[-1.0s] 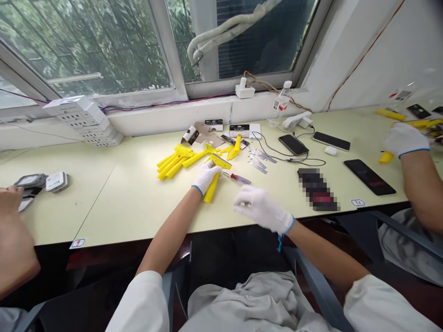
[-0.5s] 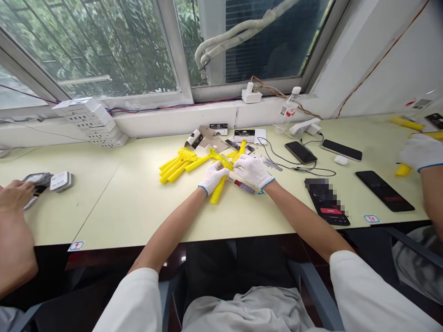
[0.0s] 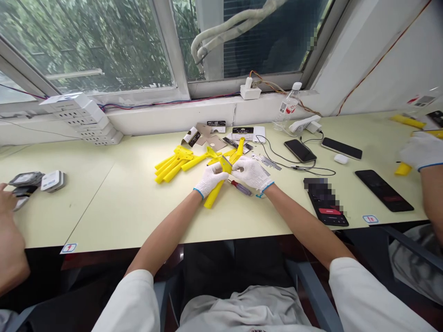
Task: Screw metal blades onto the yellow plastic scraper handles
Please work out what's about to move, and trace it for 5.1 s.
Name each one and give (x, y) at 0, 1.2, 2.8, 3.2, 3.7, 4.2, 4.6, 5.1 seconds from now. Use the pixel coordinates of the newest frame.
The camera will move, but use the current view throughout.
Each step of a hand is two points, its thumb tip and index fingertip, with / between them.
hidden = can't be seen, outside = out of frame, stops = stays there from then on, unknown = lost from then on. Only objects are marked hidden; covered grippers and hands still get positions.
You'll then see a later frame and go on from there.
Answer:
yellow scraper with metal blade: (219, 184) (229, 176) (223, 180) (227, 182) stops
left hand: (229, 176)/(232, 169) (224, 182)/(231, 169) (228, 172)/(223, 164) (234, 175)/(232, 168) stops
right hand: (230, 170)/(232, 167) (230, 175)/(232, 177) (254, 155)/(258, 148) (234, 168)/(236, 169) (236, 167)/(240, 167) (238, 168)/(242, 166) (238, 168)/(241, 168) (238, 169)/(243, 170)

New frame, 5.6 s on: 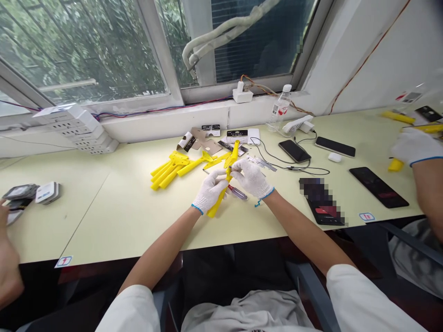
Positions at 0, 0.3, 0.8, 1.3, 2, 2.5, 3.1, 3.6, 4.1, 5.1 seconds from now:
yellow scraper with metal blade: (223, 188) (222, 188) (223, 189) (223, 188) (221, 190) (215, 187) (202, 179) (210, 183) (213, 186) (213, 187)
red-handled screwdriver: (232, 189) (232, 189) (232, 189) (232, 189) (232, 189) (232, 189) (243, 166) (260, 151) (256, 154) (250, 156)
left hand: (231, 181)/(230, 175) (229, 181)/(228, 174) (229, 181)/(228, 174) (230, 181)/(228, 174) (229, 183)/(228, 176) (222, 176)/(220, 170) (206, 168)/(203, 161) (214, 172)/(211, 167) (219, 174)/(215, 169) (219, 176)/(214, 171)
right hand: (231, 172)/(234, 172) (228, 171)/(231, 169) (226, 170)/(228, 167) (232, 172)/(233, 172) (230, 174)/(236, 168) (237, 160)/(238, 164) (246, 168)/(245, 167) (276, 141)/(278, 142) (270, 144)/(274, 145) (262, 155)/(269, 144)

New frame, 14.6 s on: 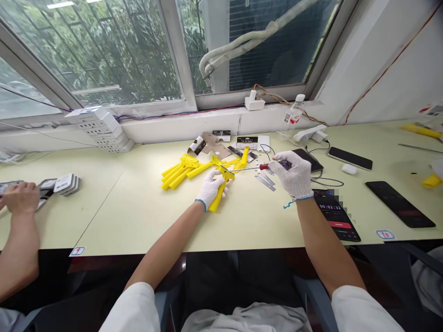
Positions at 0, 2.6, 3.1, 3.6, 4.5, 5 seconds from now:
yellow scraper with metal blade: (220, 190) (237, 163) (241, 162) (225, 165) (215, 172) (206, 171)
red-handled screwdriver: (262, 167) (257, 197) stops
cardboard packaging sleeve: (221, 152) (214, 151) (220, 158) (244, 168) (240, 178) (229, 172)
left hand: (227, 179)/(222, 174) (214, 169)/(205, 154) (215, 170)/(214, 157) (234, 184)/(242, 175) (235, 177)/(234, 174) (227, 174)/(226, 174)
right hand: (271, 162)/(273, 161) (252, 165)/(256, 170) (258, 162)/(260, 168) (240, 178)/(240, 174) (233, 182)/(234, 174) unknown

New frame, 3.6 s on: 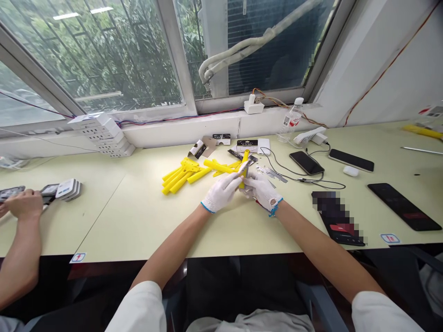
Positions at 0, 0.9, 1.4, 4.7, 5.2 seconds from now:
yellow scraper with metal blade: (226, 169) (216, 176) (207, 175) (236, 147) (236, 147)
cardboard packaging sleeve: (244, 172) (240, 182) (229, 176) (248, 143) (248, 143)
yellow scraper handle: (199, 174) (199, 174) hidden (220, 189) (221, 198)
metal blade: hidden hidden hidden (265, 173) (238, 178)
left hand: (235, 187)/(243, 179) (235, 181)/(235, 178) (227, 178)/(226, 178) (226, 179)/(225, 179) (231, 188)/(236, 184)

